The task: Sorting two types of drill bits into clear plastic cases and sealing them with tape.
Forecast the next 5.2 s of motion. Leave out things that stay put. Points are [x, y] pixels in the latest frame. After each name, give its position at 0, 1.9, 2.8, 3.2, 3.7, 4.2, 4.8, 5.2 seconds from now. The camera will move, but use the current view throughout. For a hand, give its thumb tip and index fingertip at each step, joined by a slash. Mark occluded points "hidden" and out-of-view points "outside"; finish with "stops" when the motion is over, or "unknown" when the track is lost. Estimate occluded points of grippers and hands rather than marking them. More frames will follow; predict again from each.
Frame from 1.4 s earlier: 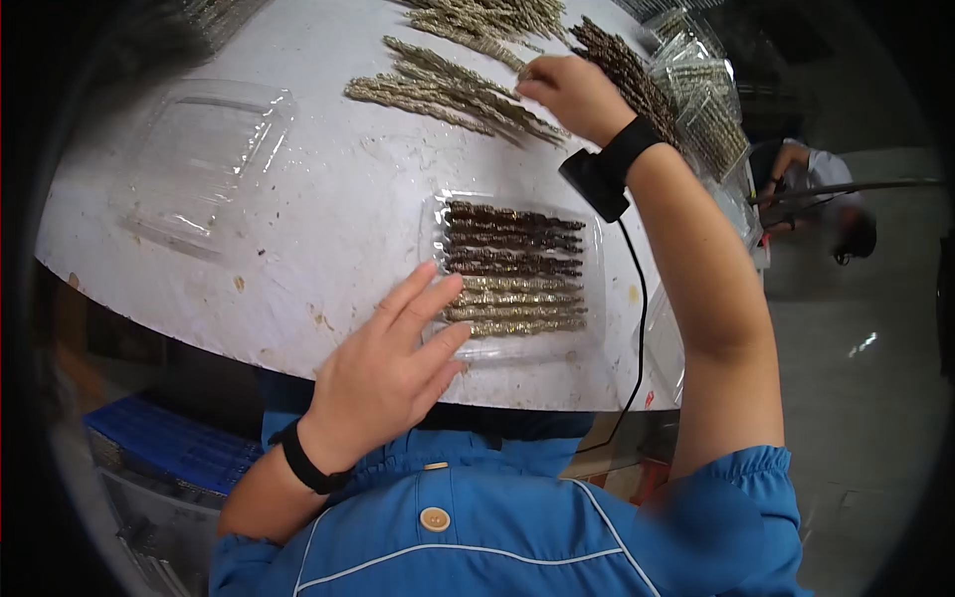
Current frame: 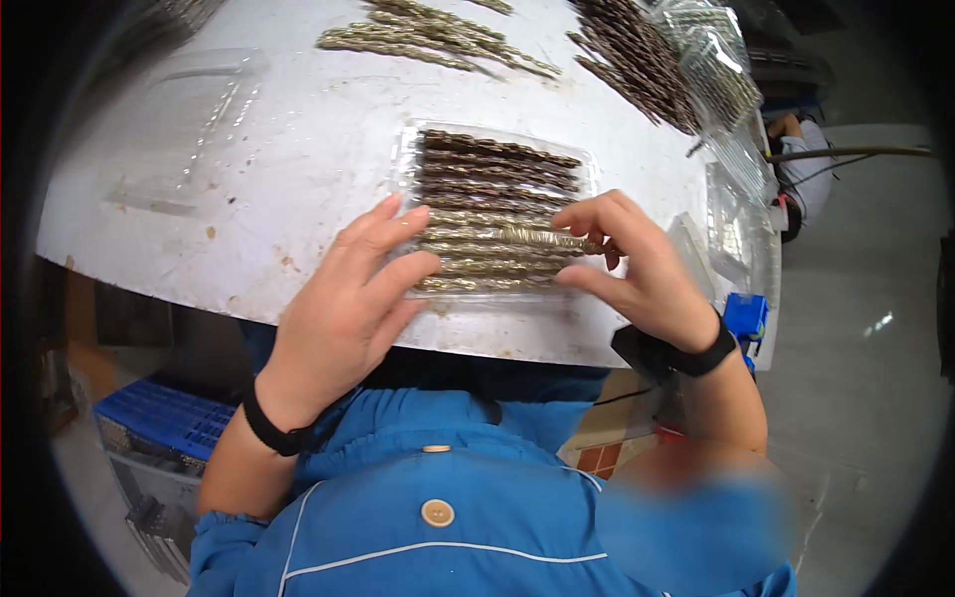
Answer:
clear plastic case lid: [689, 261] [689, 261] [689, 261] [672, 286] [674, 273] [667, 267] [680, 281] [677, 277]
clear plastic case lid: hidden hidden hidden [676, 291] [676, 277] [669, 271] [682, 286] [667, 290]
left hand: [407, 305]/[429, 267] [414, 293]/[426, 234] [389, 279]/[418, 253] [370, 288]/[398, 236] [488, 362]/[531, 331] [616, 423]/[645, 392] [600, 373]/[640, 348] [611, 369]/[647, 344]
right hand: [571, 269]/[561, 247] [624, 254]/[618, 248] [660, 271]/[655, 263] [672, 360]/[677, 355] [677, 340]/[685, 344] [656, 333]/[658, 336] [691, 338]/[697, 339] [694, 322]/[702, 321]

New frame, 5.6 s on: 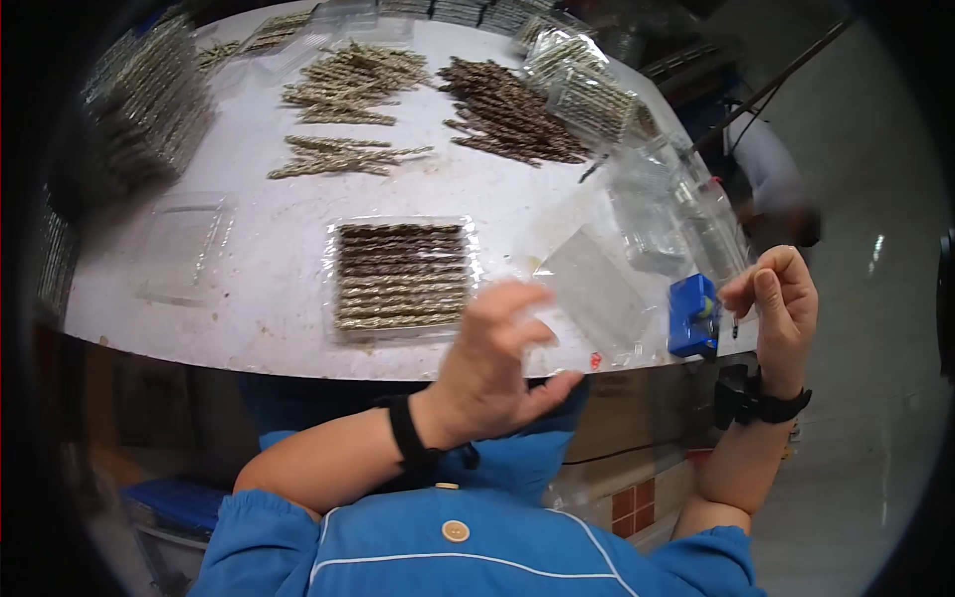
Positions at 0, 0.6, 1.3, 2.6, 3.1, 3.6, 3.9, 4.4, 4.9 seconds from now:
clear plastic tray of gold and brown drill bits: [400, 278] [400, 278] [400, 278] [403, 299] [392, 344] [391, 344] [368, 364] [382, 384] [546, 364]
clear plastic case lid: [634, 239] [403, 262] [407, 273] [401, 297] [390, 342] [390, 342] [367, 363] [382, 385] [548, 364]
left hand: [571, 377]/[554, 300] [337, 258]/[330, 260] [354, 273]/[334, 212] [340, 343]/[317, 336] [326, 386]/[348, 401] [323, 388]/[342, 386] [294, 389]/[320, 379] [333, 384]/[357, 369] [526, 351]/[534, 343]
right hand: [762, 264]/[753, 277] [454, 212]/[452, 202] [453, 220]/[446, 211] [440, 274]/[413, 235] [424, 314]/[388, 276] [424, 315]/[390, 273] [410, 342]/[397, 287] [430, 346]/[424, 347] [583, 363]/[574, 361]

